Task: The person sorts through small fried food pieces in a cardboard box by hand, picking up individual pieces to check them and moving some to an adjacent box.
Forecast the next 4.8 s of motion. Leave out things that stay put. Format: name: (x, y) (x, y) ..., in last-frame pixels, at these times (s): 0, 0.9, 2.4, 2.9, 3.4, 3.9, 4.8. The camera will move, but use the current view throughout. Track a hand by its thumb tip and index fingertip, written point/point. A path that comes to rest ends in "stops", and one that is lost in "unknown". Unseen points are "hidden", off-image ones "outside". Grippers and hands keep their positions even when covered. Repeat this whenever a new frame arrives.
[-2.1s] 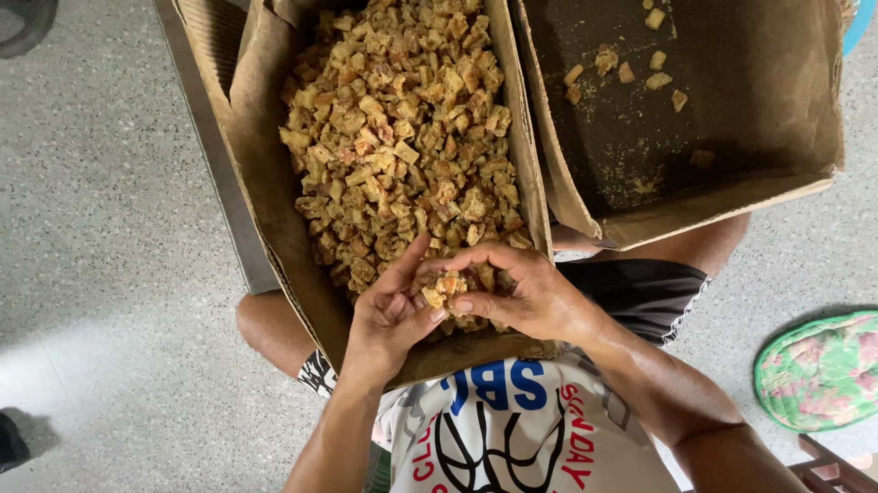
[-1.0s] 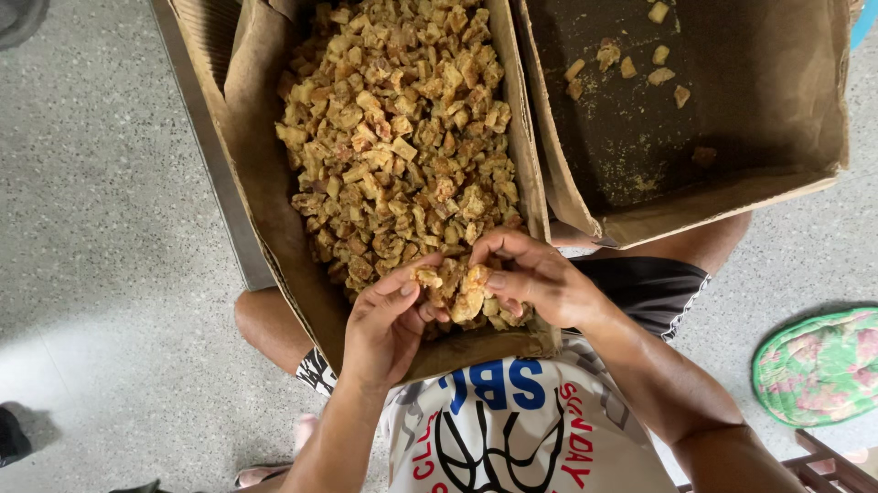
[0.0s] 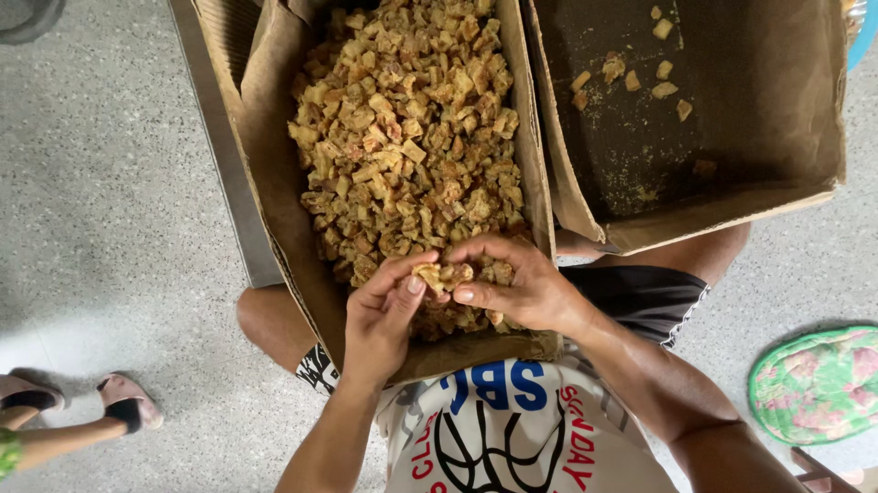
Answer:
handful of fried food pieces: (442, 277) (435, 280) (409, 248) (421, 253) (428, 247) (428, 252) (430, 257)
left hand: (420, 282)/(436, 259) (418, 266)/(443, 258) (396, 268)/(391, 255) (429, 280)/(407, 257) (430, 273)/(413, 252) (406, 261)/(403, 238) (434, 269)/(436, 241)
right hand: (465, 297)/(454, 267) (466, 281)/(462, 271) (442, 268)/(437, 224) (447, 257)/(443, 230) (460, 257)/(450, 207) (457, 261)/(460, 225) (457, 259)/(452, 253)

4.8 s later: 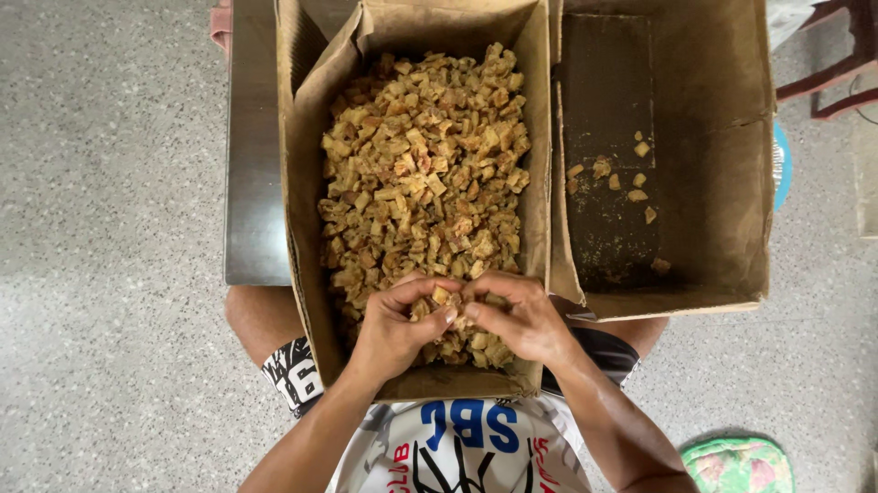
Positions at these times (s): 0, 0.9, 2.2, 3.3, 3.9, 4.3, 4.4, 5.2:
handful of fried food pieces: (447, 303) (442, 285) (454, 300) (445, 298) (450, 304) (461, 311) (463, 312) (458, 307)
left hand: (453, 313)/(458, 289) (422, 296)/(427, 271) (453, 320)/(457, 282) (443, 309)/(448, 283) (438, 299)/(458, 304) (441, 308)/(460, 293) (444, 311)/(461, 295) (446, 306)/(461, 278)
right hand: (470, 309)/(464, 304) (531, 266)/(507, 283) (465, 329)/(460, 328) (466, 317)/(464, 302) (475, 313)/(462, 307) (488, 303)/(471, 308) (490, 303)/(474, 307) (482, 316)/(464, 301)

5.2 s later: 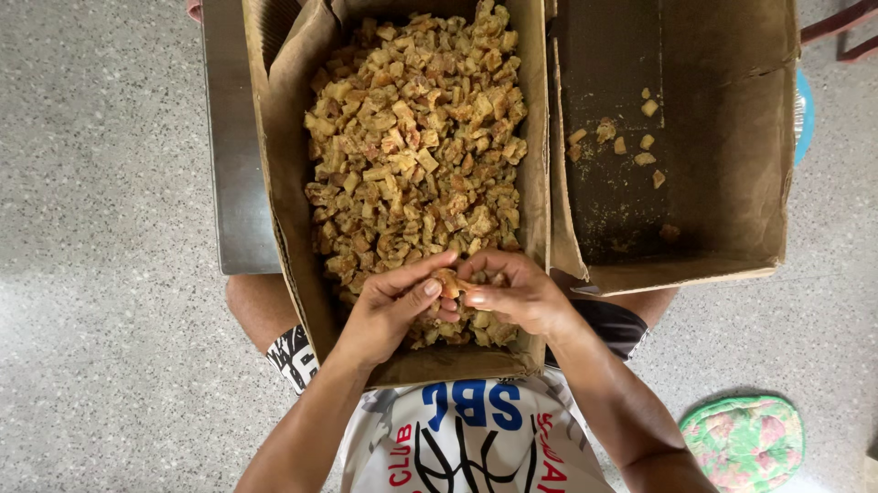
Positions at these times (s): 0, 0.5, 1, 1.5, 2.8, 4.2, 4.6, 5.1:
handful of fried food pieces: (450, 285) (446, 292) (455, 304) (501, 280) (437, 272) (425, 279) (445, 273) (454, 274)
left hand: (436, 285)/(452, 255) (437, 284)/(442, 266) (411, 254)/(444, 256) (409, 252)/(439, 254) (442, 290)/(435, 277) (410, 262)/(438, 268) (429, 279)/(443, 259) (451, 296)/(456, 276)
right hand: (475, 294)/(457, 277) (461, 282)/(454, 280) (471, 281)/(436, 271) (515, 224)/(435, 243) (458, 290)/(457, 267) (494, 261)/(464, 257) (477, 271)/(463, 269) (469, 271)/(455, 275)

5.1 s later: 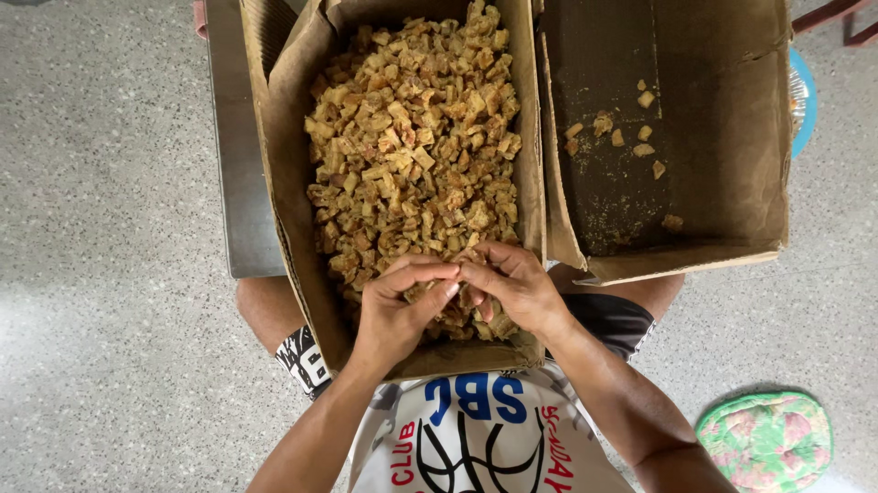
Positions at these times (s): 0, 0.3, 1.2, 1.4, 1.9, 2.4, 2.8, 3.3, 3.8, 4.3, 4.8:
handful of fried food pieces: (457, 271) (455, 270) (648, 169) (621, 139) stops
clump of fried food pieces: hidden hidden hidden hidden hidden (411, 269) (422, 260) (444, 264) (454, 262) (438, 268) (460, 273)
left hand: (453, 292)/(457, 272) (442, 284)/(441, 261) (389, 242)/(396, 241) (356, 237)/(366, 225) (473, 328)/(455, 288) (411, 287)/(396, 255) (420, 286)/(413, 242) (442, 292)/(434, 249) (418, 282)/(420, 247) (436, 290)/(432, 255) (408, 276)/(415, 263)
right hand: (470, 267)/(458, 272) (479, 261)/(458, 265) (684, 133)/(647, 129) (634, 153)/(682, 108) (467, 272)/(450, 216) (502, 247)/(454, 214) (463, 263)/(459, 202) (464, 276)/(458, 242) (476, 268)/(468, 241) (458, 281)/(454, 250) (472, 290)/(462, 255)

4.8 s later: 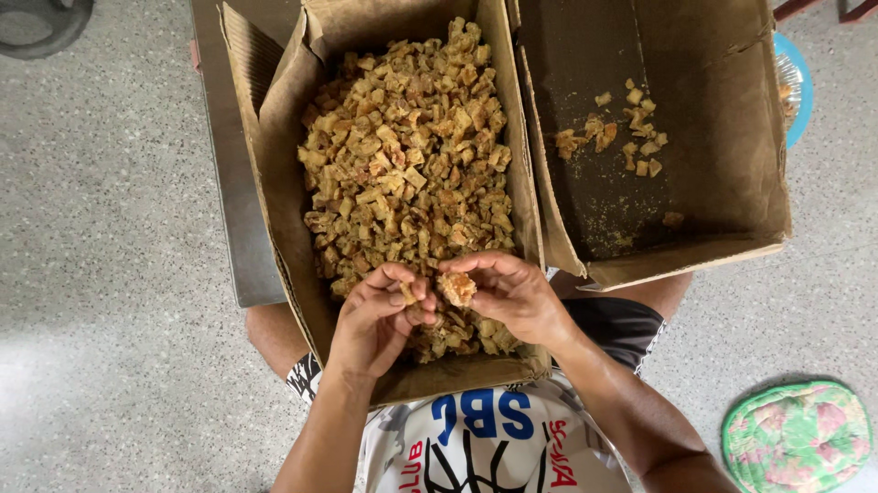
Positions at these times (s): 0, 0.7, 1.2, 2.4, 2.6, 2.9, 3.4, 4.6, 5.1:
clump of fried food pieces: (456, 288) (439, 282) (446, 292) (445, 300) (444, 297) (445, 295) (443, 293) (442, 293) (428, 295)
left hand: (402, 295)/(409, 281) (445, 306)/(436, 265) (451, 316)/(444, 271) (446, 317)/(445, 283) (441, 313)/(447, 283) (426, 306)/(442, 283) (416, 295)/(437, 263) (432, 300)/(438, 276) (417, 291)/(427, 274)
right hand: (469, 302)/(457, 269) (468, 294)/(458, 261) (469, 304)/(456, 267) (467, 288)/(452, 290) (471, 280)/(459, 292) (476, 280)/(461, 290) (497, 282)/(480, 276) (465, 284)/(448, 286) (459, 302)/(451, 286)

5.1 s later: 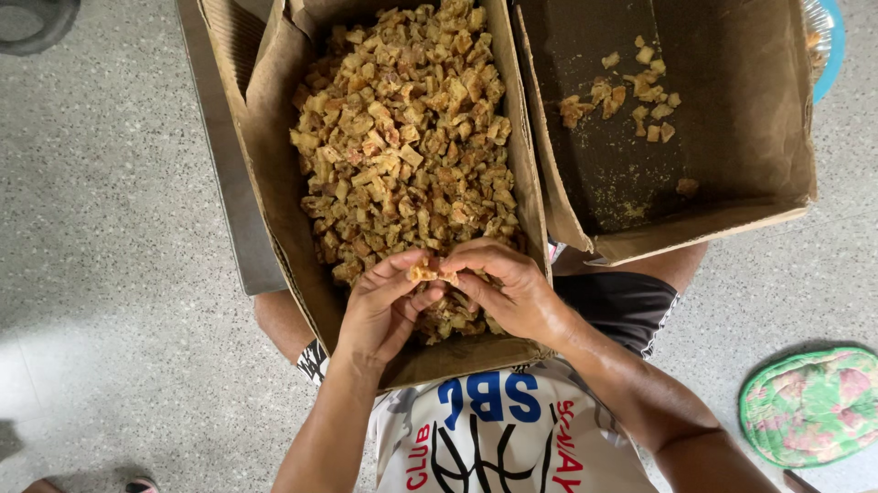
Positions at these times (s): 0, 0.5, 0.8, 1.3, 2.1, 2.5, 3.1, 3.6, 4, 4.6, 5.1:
clump of fried food pieces: (429, 273) (434, 269) (438, 268) (497, 266) (630, 105) stops
handful of fried food chunks: hidden hidden hidden hidden hidden (459, 258) (452, 264) (428, 264) (443, 277) (444, 268) (452, 272)
left hand: (414, 271)/(424, 253) (416, 282)/(419, 250) (426, 282)/(429, 255) (502, 274)/(514, 249) (401, 279)/(399, 256) (378, 271)/(404, 242) (385, 271)/(398, 240) (417, 281)/(409, 247) (427, 291)/(424, 261) (444, 281)/(442, 269) (449, 289)/(449, 268)
right hand: (457, 281)/(447, 264) (468, 271)/(452, 247) (455, 280)/(443, 263) (509, 208)/(482, 206) (502, 310)/(440, 317) (466, 274)/(451, 242) (485, 220)/(430, 241) (469, 261)/(450, 246) (475, 258)/(455, 271) (467, 273)/(449, 263) (487, 240)/(455, 251)

